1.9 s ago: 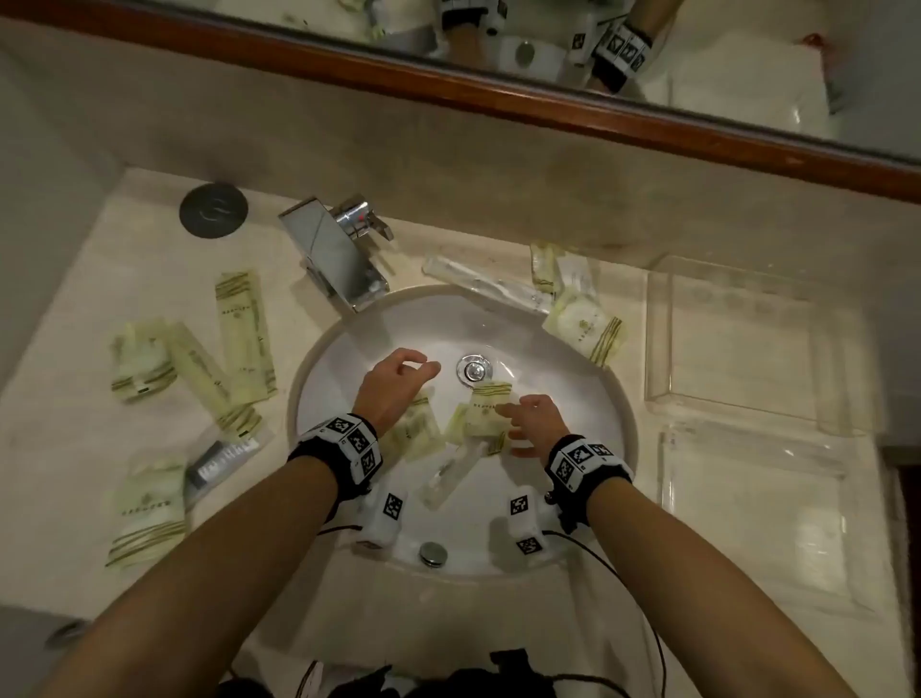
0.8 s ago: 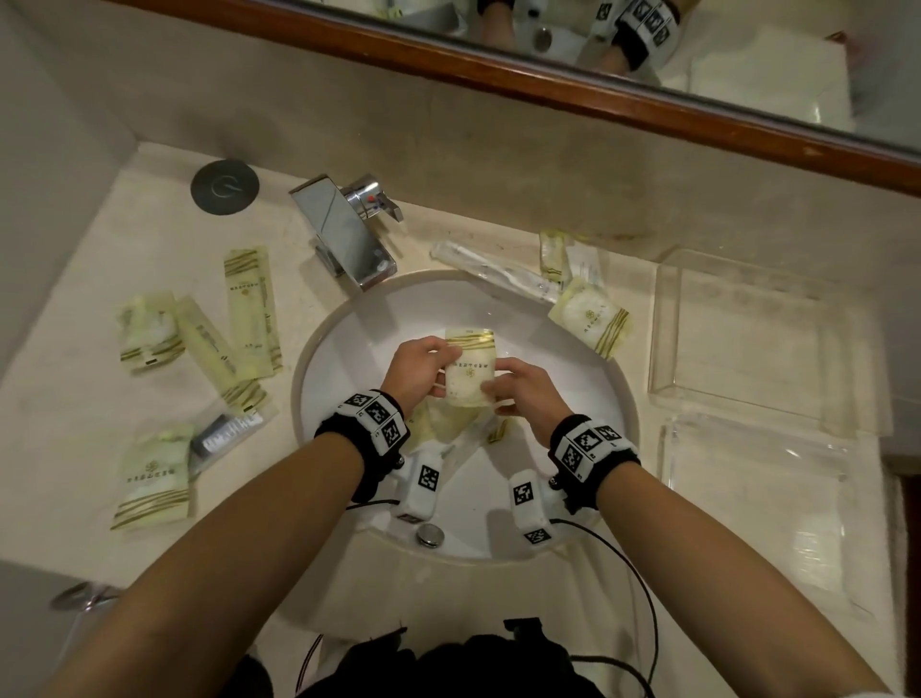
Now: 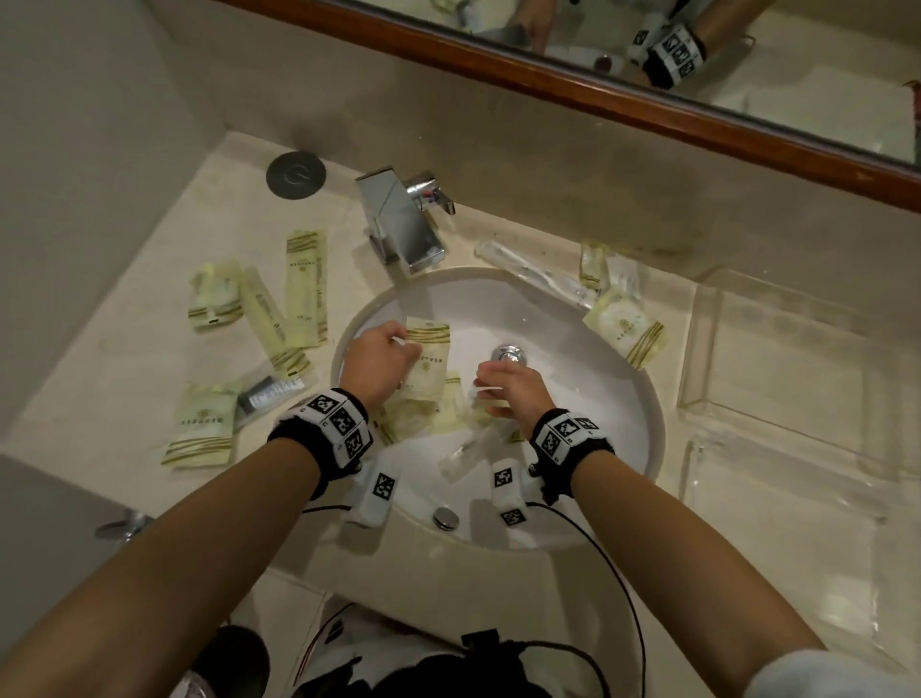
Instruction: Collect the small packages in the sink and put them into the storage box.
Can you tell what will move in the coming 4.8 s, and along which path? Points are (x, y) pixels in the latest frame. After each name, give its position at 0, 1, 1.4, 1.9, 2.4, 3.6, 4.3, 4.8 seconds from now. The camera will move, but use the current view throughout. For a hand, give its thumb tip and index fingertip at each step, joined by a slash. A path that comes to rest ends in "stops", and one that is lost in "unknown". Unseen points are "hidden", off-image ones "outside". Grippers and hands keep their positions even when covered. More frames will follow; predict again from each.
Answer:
yellow striped sachet: (424, 360) (396, 356) (421, 355) (496, 359) (608, 394) (737, 502) (732, 508) (727, 494)
yellow striped sachet: (448, 404) (427, 390) (458, 369) (546, 391) (712, 469) (864, 596) (839, 582) (817, 547)
left hand: (417, 343)/(418, 343) (390, 340)/(387, 337) (417, 330)/(417, 342) (491, 335)/(490, 351) (602, 365)/(598, 382) (739, 482)/(734, 464) (708, 525)/(736, 488) (706, 512)/(730, 470)
right hand: (478, 373)/(478, 368) (449, 396)/(454, 396) (480, 370)/(478, 376) (560, 374)/(554, 369) (678, 409)/(662, 411) (800, 522)/(794, 529) (768, 551)/(788, 488) (758, 521)/(780, 469)

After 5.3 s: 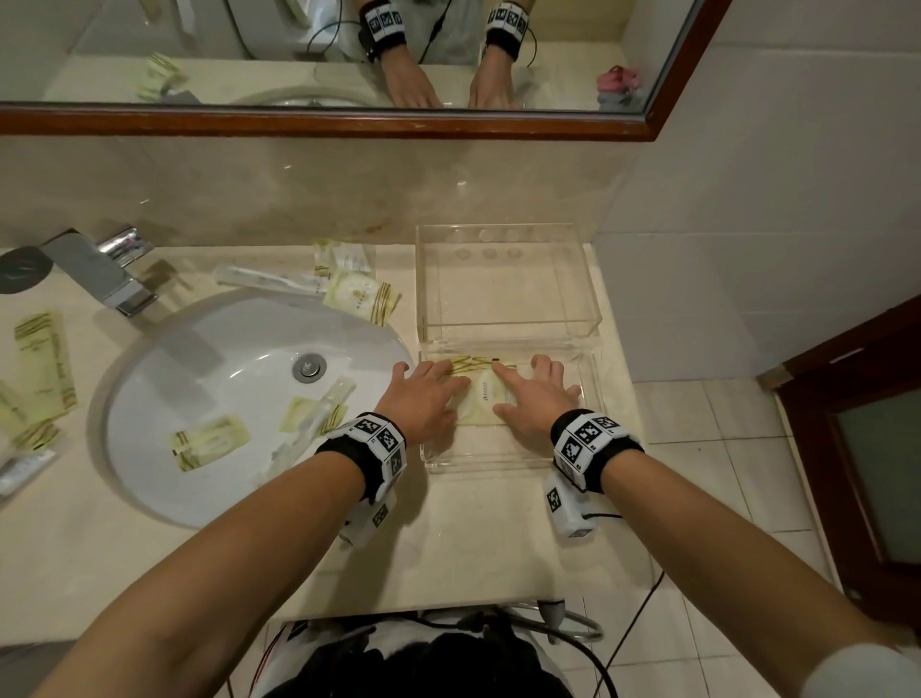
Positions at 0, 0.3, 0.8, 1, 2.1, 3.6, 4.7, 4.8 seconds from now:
yellow sachet with white contents: (361, 298) (361, 298) (361, 298) (361, 298) (352, 291) (220, 356) (38, 392) (28, 393)
left hand: (455, 409)/(467, 373) (453, 392)/(457, 354) (323, 351)/(310, 314) (274, 351)/(259, 319) (274, 312)/(265, 297) (191, 349)/(191, 365) outside outside
right hand: (496, 404)/(499, 359) (485, 395)/(497, 347) (381, 361)/(397, 312) (348, 354)/(368, 307) (351, 303)/(375, 271) (213, 346)/(219, 344) (31, 385)/(24, 385) (28, 385)/(20, 385)

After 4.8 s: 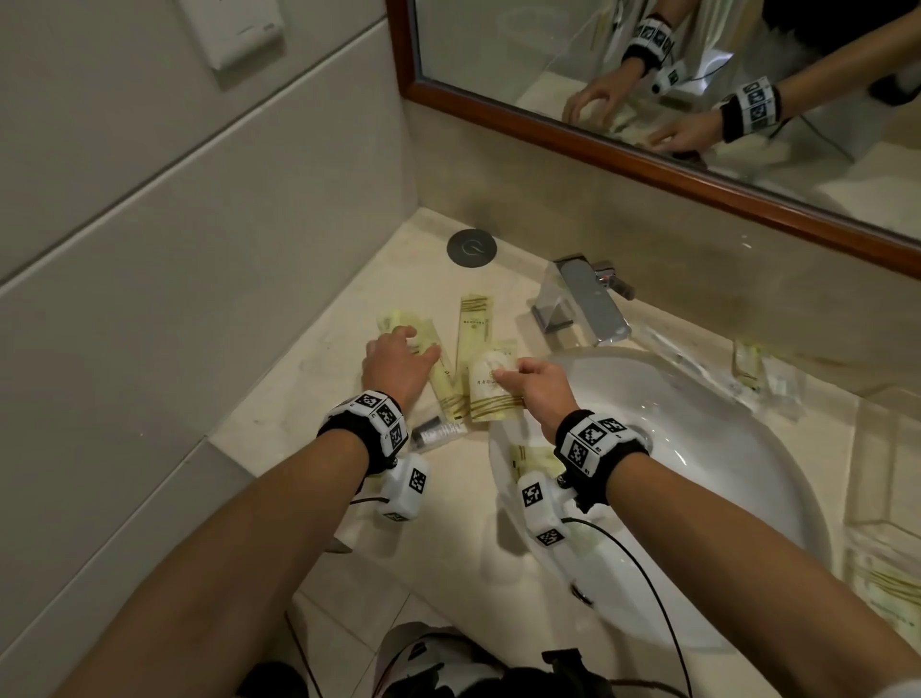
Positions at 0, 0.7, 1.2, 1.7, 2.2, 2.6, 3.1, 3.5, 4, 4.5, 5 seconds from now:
yellow sachet with white contents: (494, 381) (493, 370) (507, 377) (571, 411) (697, 462) (817, 526) outside outside (895, 614) (913, 630) outside
small puffy yellow sachet: (406, 328) (410, 338) (434, 333) (520, 387) (636, 436) (751, 488) (884, 561) (909, 580) (862, 559) (912, 585) outside
left hand: (436, 344)/(415, 331) (404, 353)/(390, 323) (425, 348)/(430, 348) (524, 409)/(529, 385) (649, 439)/(651, 437) (773, 494)/(780, 487) outside/(909, 553) (919, 586)/(910, 559) (871, 563)/(860, 533) (906, 567)/(911, 554) outside
right hand: (498, 375)/(505, 379) (494, 362)/(507, 369) (507, 368)/(511, 372) (571, 406)/(569, 399) (698, 458)/(692, 447) (819, 523)/(813, 504) outside outside (898, 611)/(895, 598) outside outside

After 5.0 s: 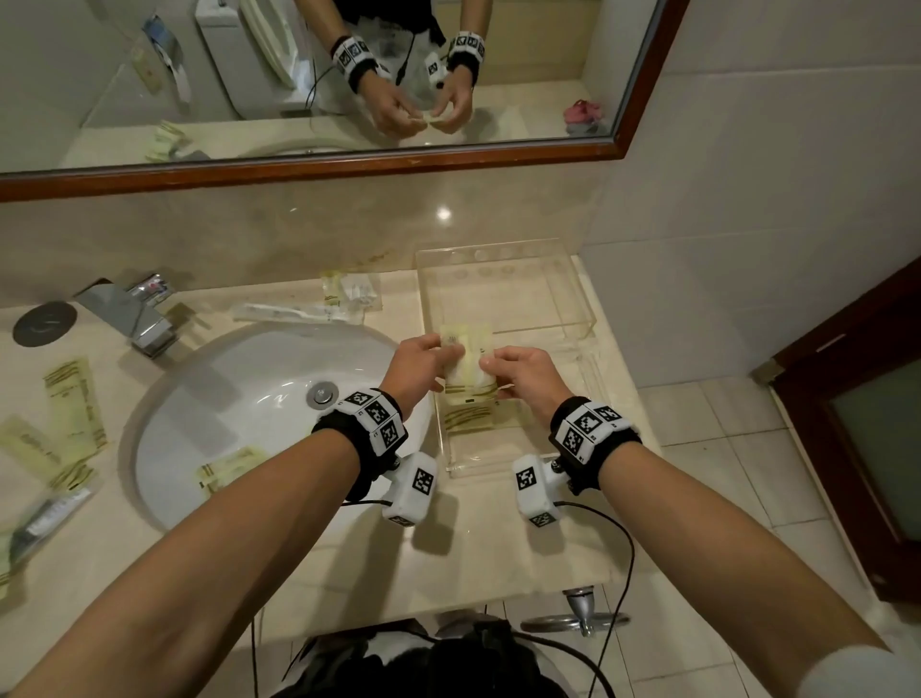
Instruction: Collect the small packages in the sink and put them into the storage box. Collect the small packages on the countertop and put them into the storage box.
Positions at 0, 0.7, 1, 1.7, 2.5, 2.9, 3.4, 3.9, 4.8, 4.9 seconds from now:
yellow sachet with white contents: (468, 412) (477, 405) (479, 408) (472, 404) (458, 386) stops
small puffy yellow sachet: (468, 361) (518, 386) (510, 388) (501, 392) (498, 390) stops
left hand: (460, 348)/(463, 349) (481, 398)/(481, 372) (472, 411)/(477, 379) (472, 411)/(478, 376) (471, 400)/(470, 365) (409, 371)/(399, 332) (282, 390)/(271, 353) (160, 428)/(137, 392) outside outside
right hand: (480, 360)/(479, 365) (527, 392)/(537, 387) (520, 396)/(527, 394) (505, 414)/(506, 364) (498, 405)/(502, 351) (447, 380)/(453, 328) (331, 387)/(338, 330) (216, 417)/(218, 361) (43, 525)/(31, 472) (43, 526)/(31, 474)

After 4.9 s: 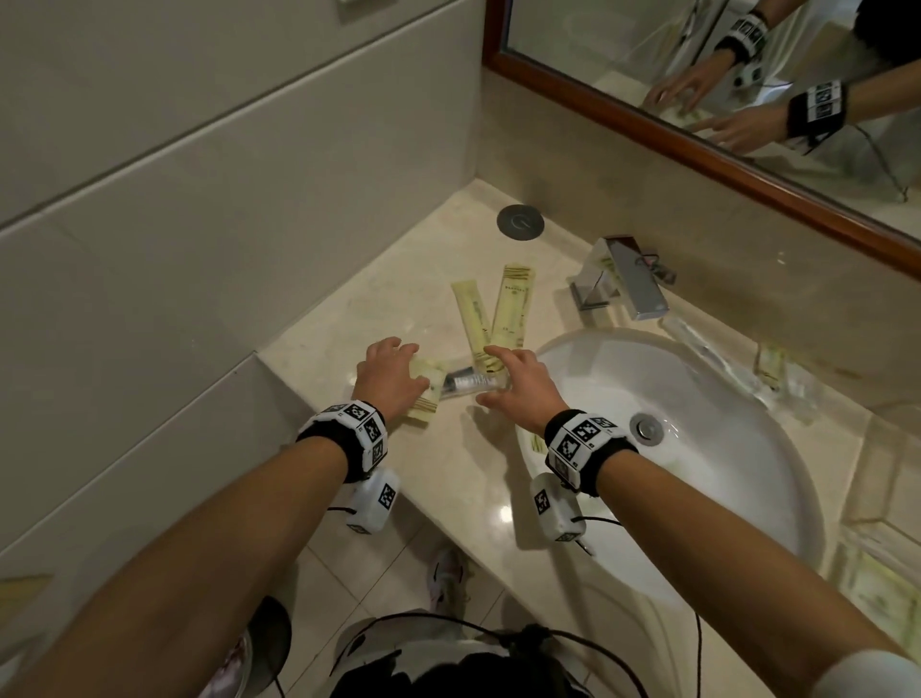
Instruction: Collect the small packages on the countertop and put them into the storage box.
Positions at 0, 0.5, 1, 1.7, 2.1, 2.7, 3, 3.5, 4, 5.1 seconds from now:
wide yellow striped sachet: (423, 391) (426, 378) (484, 386) (599, 375) (595, 368) (545, 363) (542, 365) (590, 378) (701, 413) outside
narrow yellow striped sachet: (540, 443) (540, 443) (540, 443) (540, 443) (540, 443) (545, 435) (546, 445) (611, 421) (724, 447) outside
left hand: (425, 376)/(413, 344) (425, 370)/(419, 346) (494, 380)/(491, 366) (593, 384)/(591, 378) (593, 365)/(588, 366) (539, 353)/(538, 351) (536, 357)/(533, 356) (586, 371)/(577, 373) (692, 403)/(677, 410) (910, 569)/(892, 569)
right hand: (478, 396)/(486, 348) (470, 393)/(486, 345) (492, 353)/(498, 355) (617, 371)/(612, 374) (609, 384)/(607, 380) (557, 442)/(549, 412) (558, 442)/(557, 434) (613, 425)/(616, 417) (727, 444)/(740, 450) outside

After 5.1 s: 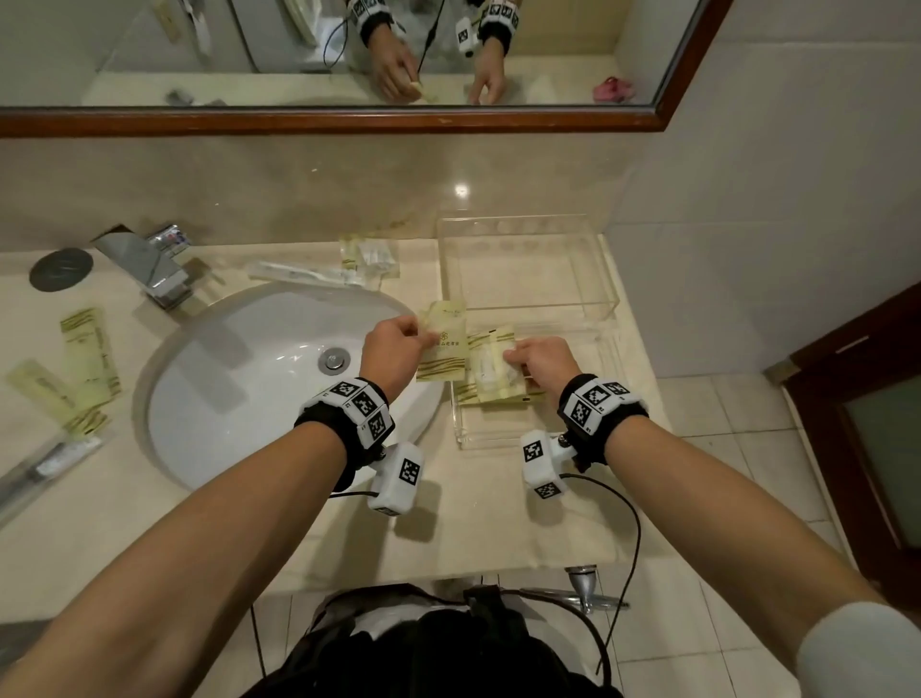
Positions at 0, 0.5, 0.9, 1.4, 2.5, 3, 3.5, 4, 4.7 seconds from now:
wide yellow striped sachet: (443, 341) (425, 343) (461, 333) (534, 360) (522, 368) (516, 367) (508, 380) stops
narrow yellow striped sachet: (495, 364) (477, 364) (482, 374) (494, 379) (493, 370) (491, 369) (471, 371) stops
left hand: (438, 333)/(433, 342) (421, 333)/(420, 339) (454, 328)/(453, 330) (500, 377)/(500, 351) (478, 382)/(487, 351) (480, 375)/(482, 351) (427, 320)/(418, 288) (323, 305)/(306, 275) (326, 287)/(308, 261)
right hand: (506, 359)/(506, 355) (486, 361)/(488, 355) (505, 338)/(507, 334) (545, 359)/(542, 355) (523, 381)/(513, 345) (523, 379)/(506, 349) (460, 333)/(451, 302) (359, 293)/(348, 257) (349, 271)/(364, 263)

